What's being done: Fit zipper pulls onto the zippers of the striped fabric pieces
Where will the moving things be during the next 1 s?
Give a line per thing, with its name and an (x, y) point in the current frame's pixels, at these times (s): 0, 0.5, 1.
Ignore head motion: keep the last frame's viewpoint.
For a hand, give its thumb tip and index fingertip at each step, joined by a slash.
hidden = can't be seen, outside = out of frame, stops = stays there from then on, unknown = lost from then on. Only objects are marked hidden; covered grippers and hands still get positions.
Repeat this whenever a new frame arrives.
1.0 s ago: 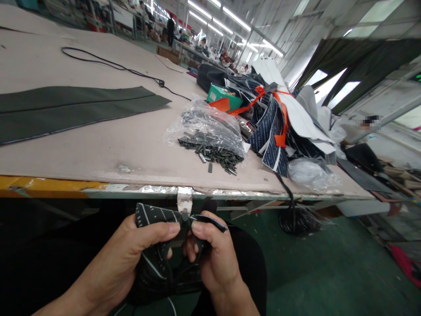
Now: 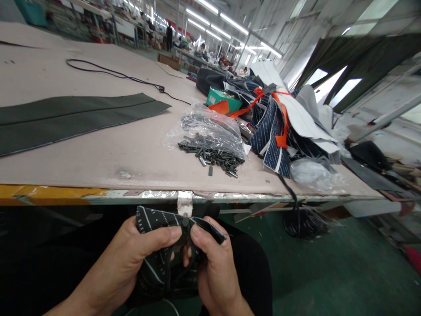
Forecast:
left hand: (186, 229)/(181, 247) (187, 224)/(187, 232) (183, 233)/(185, 234)
right hand: (193, 224)/(196, 243) (191, 225)/(194, 240) (191, 230)/(188, 240)

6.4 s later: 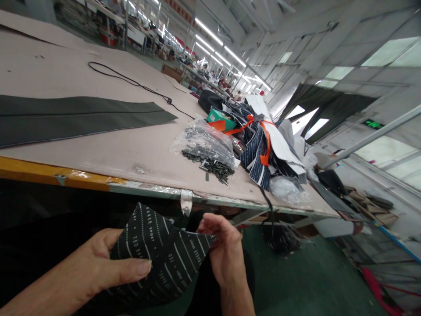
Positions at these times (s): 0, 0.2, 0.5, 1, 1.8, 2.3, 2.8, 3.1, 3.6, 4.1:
dark striped zippered fabric piece: (163, 259) (171, 262) (169, 258) (164, 252) (170, 236) (171, 236) (172, 233) (174, 231) stops
left hand: (151, 266)/(154, 265) (172, 271)/(172, 263) (185, 243)/(173, 252) (177, 236)/(173, 243) (185, 221)/(172, 242) (187, 219)/(182, 236) (189, 218)/(188, 228) (188, 216)/(182, 230) (190, 214)/(183, 228) (189, 219)/(187, 226)
right hand: (209, 228)/(198, 219) (183, 258)/(186, 243) (185, 262)/(181, 256) (177, 263)/(183, 258) (193, 224)/(190, 243) (192, 222)/(188, 239) (191, 219)/(188, 236) (192, 215)/(187, 233) (191, 215)/(186, 232) (191, 217)/(186, 229)

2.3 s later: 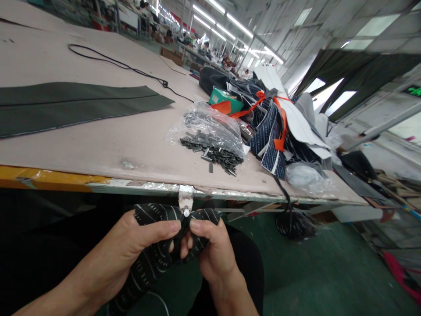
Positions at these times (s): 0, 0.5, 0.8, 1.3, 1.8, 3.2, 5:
dark striped zippered fabric piece: (166, 244) (168, 241) (169, 238) (170, 238) (172, 239) (173, 233) (176, 250)
left hand: (185, 224)/(179, 245) (188, 221)/(187, 233) (187, 219)/(181, 235) (188, 216)/(182, 232) (187, 224)/(186, 230) (190, 218)/(185, 220) unknown
right hand: (192, 225)/(189, 245) (191, 222)/(188, 242) (192, 217)/(186, 240) (190, 217)/(186, 238) (191, 220)/(186, 233) (191, 213)/(188, 226) (194, 253)/(187, 245)

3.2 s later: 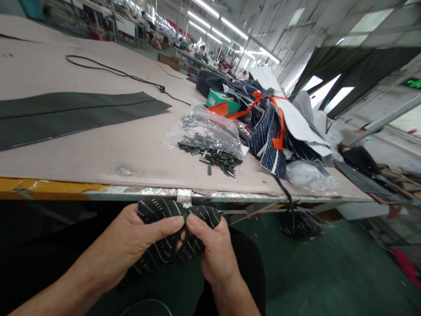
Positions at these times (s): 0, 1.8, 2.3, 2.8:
dark striped zippered fabric piece: (171, 239) (176, 257) (177, 234) (182, 248)
right hand: (189, 218)/(186, 231) (194, 259)/(187, 251) (198, 198)/(196, 198) (197, 242)/(195, 227)

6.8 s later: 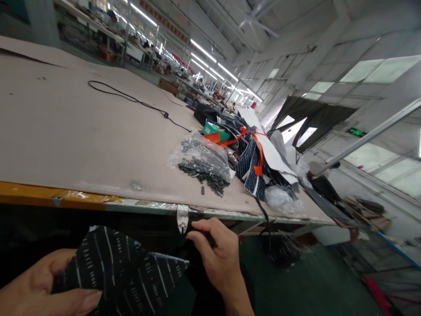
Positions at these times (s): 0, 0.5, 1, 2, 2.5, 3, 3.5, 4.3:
dark striped zippered fabric piece: hidden hidden (157, 290) (154, 274) (156, 267) (156, 268) (156, 268) (158, 265)
right hand: (193, 229)/(190, 228) (177, 233)/(175, 233) (184, 272)/(184, 250) (180, 280)/(182, 277) (190, 243)/(186, 266) (190, 242)/(185, 263) (190, 240)/(186, 263) (190, 237)/(185, 259)

